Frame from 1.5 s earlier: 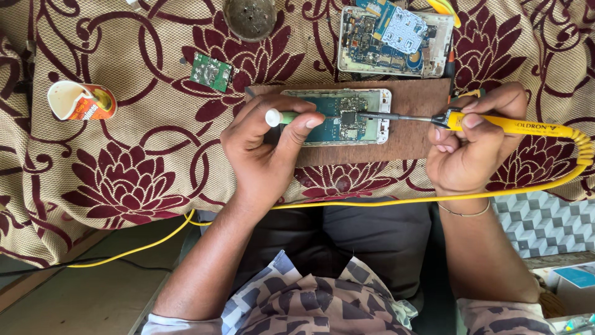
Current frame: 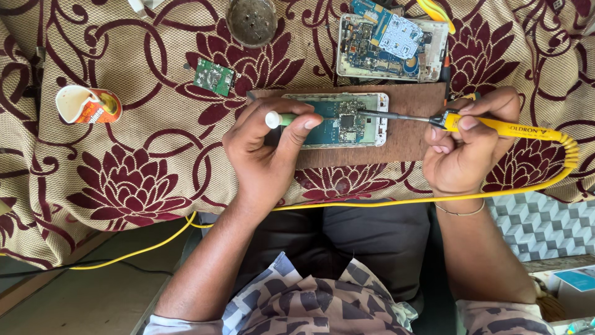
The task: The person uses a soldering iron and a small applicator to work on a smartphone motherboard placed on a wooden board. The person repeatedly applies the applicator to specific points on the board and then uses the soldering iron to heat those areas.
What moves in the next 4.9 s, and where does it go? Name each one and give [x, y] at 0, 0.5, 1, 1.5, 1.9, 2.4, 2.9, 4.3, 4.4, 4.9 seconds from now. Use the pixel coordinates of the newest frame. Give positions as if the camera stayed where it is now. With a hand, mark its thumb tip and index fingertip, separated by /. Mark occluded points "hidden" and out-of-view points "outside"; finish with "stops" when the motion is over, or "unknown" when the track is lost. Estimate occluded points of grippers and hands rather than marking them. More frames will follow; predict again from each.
yellow soldering iron: [482, 125] [478, 124] [477, 122] [476, 121] [478, 120] [484, 118] [480, 120] outside outside [314, 9]
green applicator tool with white cap: [289, 119] [288, 120] [289, 118] [292, 118] [306, 120] [306, 122] [308, 120] [303, 130] [303, 131] [307, 125]
left hand: [315, 117]/[308, 113] [313, 117]/[308, 114] [314, 116]/[306, 113] [314, 120]/[305, 112] [328, 124]/[320, 116] [329, 125]/[322, 117] [330, 124]/[322, 117] [327, 133]/[314, 131] [327, 132]/[312, 130] [330, 128]/[313, 126]
right hand: [471, 113]/[474, 116] [466, 111]/[471, 112] [464, 109]/[470, 112] [464, 110]/[469, 112] [465, 107]/[471, 110] [474, 108]/[478, 110] [468, 109]/[473, 111] outside outside [288, 7]/outside

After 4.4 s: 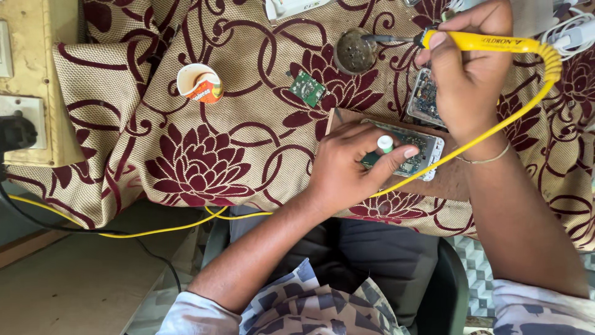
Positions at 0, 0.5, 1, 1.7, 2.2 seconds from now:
yellow soldering iron: [457, 41] [428, 54] [428, 59] [456, 61] [443, 52]
left hand: [411, 153]/[394, 149] [415, 150]/[395, 145] [414, 146]/[396, 142] [413, 141]/[393, 142] [415, 140]/[391, 144]
right hand: [440, 37]/[453, 33] [404, 47]/[424, 41] [406, 53]/[424, 47] [435, 52]/[454, 50] [417, 44]/[431, 41]

